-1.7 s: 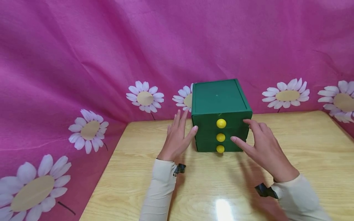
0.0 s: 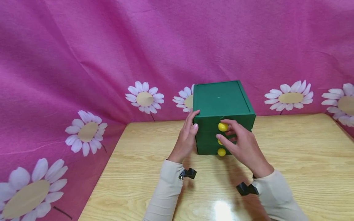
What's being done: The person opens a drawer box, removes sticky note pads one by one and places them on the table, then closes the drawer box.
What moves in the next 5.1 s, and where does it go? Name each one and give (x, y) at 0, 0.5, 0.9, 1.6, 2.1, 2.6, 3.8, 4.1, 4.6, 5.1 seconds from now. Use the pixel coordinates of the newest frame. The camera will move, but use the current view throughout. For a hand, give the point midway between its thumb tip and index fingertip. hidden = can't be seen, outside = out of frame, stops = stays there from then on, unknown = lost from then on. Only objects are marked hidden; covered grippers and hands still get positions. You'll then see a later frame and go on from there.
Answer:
green plastic drawer with yellow knob: (223, 124) (223, 125) (223, 126) (224, 131) (224, 134) (225, 136) (226, 142) (227, 144) (227, 147) (228, 150)
right hand: (220, 128) (221, 129) (221, 129) (222, 135) (223, 139) (223, 141) (224, 148) (224, 149) (224, 153) (226, 156)

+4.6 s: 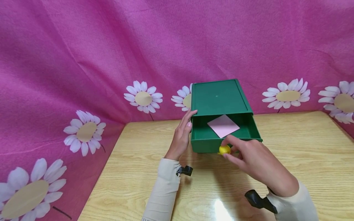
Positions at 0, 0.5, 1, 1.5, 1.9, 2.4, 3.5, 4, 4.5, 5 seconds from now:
green plastic drawer with yellow knob: (225, 145) (226, 148) (227, 150) (228, 153) (228, 155) stops
right hand: (222, 151) (224, 154) (226, 156) (226, 160) (226, 162) (227, 164) (227, 165) (232, 159) (241, 147) (237, 139)

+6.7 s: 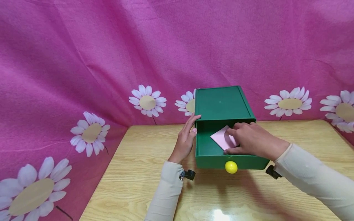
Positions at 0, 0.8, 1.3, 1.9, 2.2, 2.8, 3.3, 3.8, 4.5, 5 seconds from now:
pink sticky note pad: (226, 138) (227, 137) (227, 138) (225, 137) (227, 135) (234, 132) (245, 131) (261, 132) (286, 133) (302, 135)
right hand: (228, 146) (229, 142) (230, 144) (228, 140) (231, 138) (239, 134) (248, 136) (263, 139) (285, 140) (299, 139)

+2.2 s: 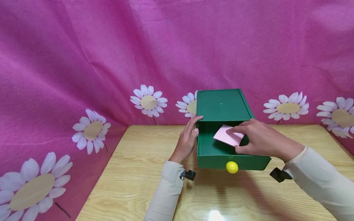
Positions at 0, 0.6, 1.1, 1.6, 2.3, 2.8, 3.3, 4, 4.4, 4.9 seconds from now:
pink sticky note pad: (229, 136) (236, 133) (246, 132) (262, 133) (285, 135) (300, 138) (301, 139) (302, 143) (303, 145) (304, 148)
right hand: (231, 139) (240, 135) (249, 137) (263, 140) (284, 142) (297, 141) (296, 143) (297, 146) (298, 147) (298, 150)

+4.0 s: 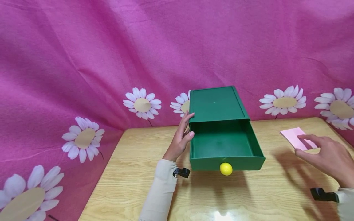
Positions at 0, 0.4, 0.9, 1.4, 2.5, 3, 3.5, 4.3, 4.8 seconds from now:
pink sticky note pad: (298, 139) (299, 139) (303, 141) (300, 143) (307, 153) stops
right hand: (294, 142) (295, 144) (295, 146) (298, 148) (304, 158) stops

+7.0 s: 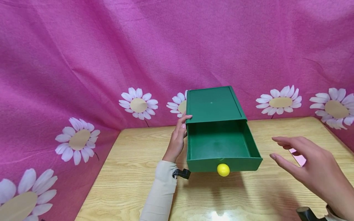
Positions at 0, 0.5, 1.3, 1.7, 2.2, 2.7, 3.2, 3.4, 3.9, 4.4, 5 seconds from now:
green plastic drawer with yellow knob: (223, 165) (223, 165) (223, 165) (223, 165) (223, 165) (223, 165) (223, 161) (223, 160) (222, 155) (220, 147) (219, 139)
right hand: (271, 147) (259, 159) (235, 176) (226, 176) (222, 173) (222, 170) (221, 167) (222, 165) (221, 160) (220, 151) (218, 143)

